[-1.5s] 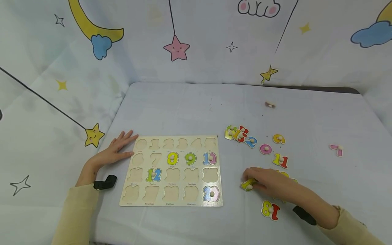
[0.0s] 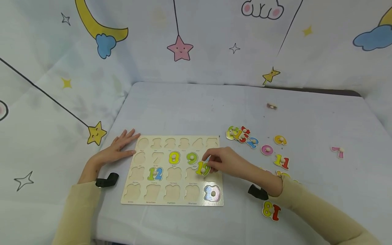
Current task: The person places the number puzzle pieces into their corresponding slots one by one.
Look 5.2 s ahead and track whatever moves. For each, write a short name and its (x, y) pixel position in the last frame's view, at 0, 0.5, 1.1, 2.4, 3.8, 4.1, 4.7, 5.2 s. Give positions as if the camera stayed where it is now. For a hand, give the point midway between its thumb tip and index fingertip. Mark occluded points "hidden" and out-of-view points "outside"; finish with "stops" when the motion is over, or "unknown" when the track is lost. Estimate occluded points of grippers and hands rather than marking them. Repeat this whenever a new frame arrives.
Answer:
yellow-green number 19 piece: (203, 169) (193, 190) (192, 194) stops
right hand: (206, 165) (195, 186) (195, 189) (196, 188) (241, 136) (241, 136) (246, 138) (240, 134)

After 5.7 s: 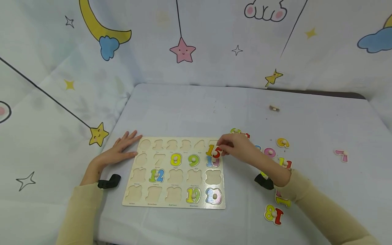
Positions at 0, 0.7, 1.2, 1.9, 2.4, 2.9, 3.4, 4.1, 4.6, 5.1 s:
orange-red number 15 piece: (214, 151) (215, 173) (213, 177) stops
yellow number 5 piece: (233, 136) (233, 136) (233, 136) (233, 136) (233, 136) (233, 136) (234, 137) (234, 138) (230, 141) (218, 144)
right hand: (220, 150) (218, 169) (217, 175) (216, 174) (217, 172) (240, 136) (231, 137) (234, 140) (234, 139) (224, 140)

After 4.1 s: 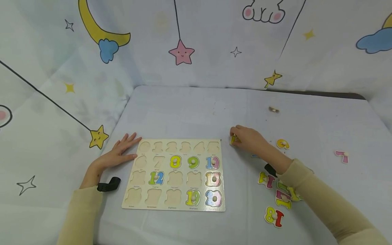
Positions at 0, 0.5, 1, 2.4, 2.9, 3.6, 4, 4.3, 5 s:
yellow number 5 piece: (233, 140) (230, 143) (217, 145) (213, 147) stops
red number 4 piece: (244, 138) (244, 138) (244, 138) (244, 138) (244, 136) (246, 135) (249, 137) (253, 136) (225, 140)
right hand: (233, 141) (233, 140) (224, 141) (218, 145) (242, 132) (245, 137) (248, 139) (252, 139) (229, 136)

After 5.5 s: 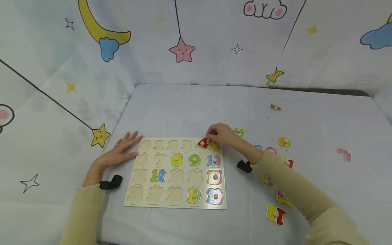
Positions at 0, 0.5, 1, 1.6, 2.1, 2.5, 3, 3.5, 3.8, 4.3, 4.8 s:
green number 3 piece: (239, 132) (239, 132) (239, 132) (239, 132) (239, 132) (239, 132) (238, 131) (237, 132) (233, 133) (200, 136) (187, 145)
right hand: (208, 138) (205, 141) (204, 142) (204, 145) (239, 133) (246, 130) (239, 133) (238, 134) (233, 135) (203, 139) (190, 143)

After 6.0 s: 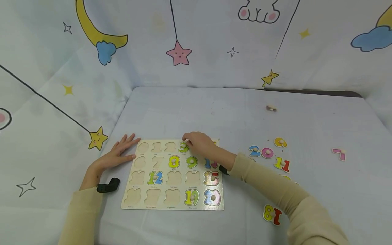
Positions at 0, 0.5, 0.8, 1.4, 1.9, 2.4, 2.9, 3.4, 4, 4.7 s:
blue number 2 piece: (254, 151) (254, 151) (254, 151) (254, 150) (254, 150) (248, 148) (221, 134) (180, 142) (171, 146) (170, 147)
right hand: (185, 142) (208, 136) (242, 141) (256, 152) (258, 150) (253, 144) (226, 130) (183, 138) (171, 142) (171, 146)

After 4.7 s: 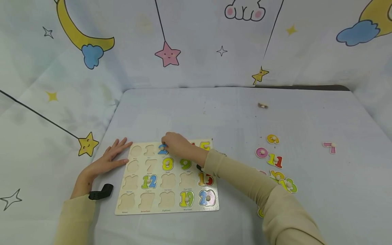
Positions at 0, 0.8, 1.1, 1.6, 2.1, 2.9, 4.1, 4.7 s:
red number 1 piece: (263, 105) (263, 105) (263, 105) (263, 105) (262, 110) (256, 113) (160, 139) (151, 148)
right hand: (163, 148) (177, 145) (226, 127) (262, 108) (264, 110) (259, 114) (162, 135) (149, 144)

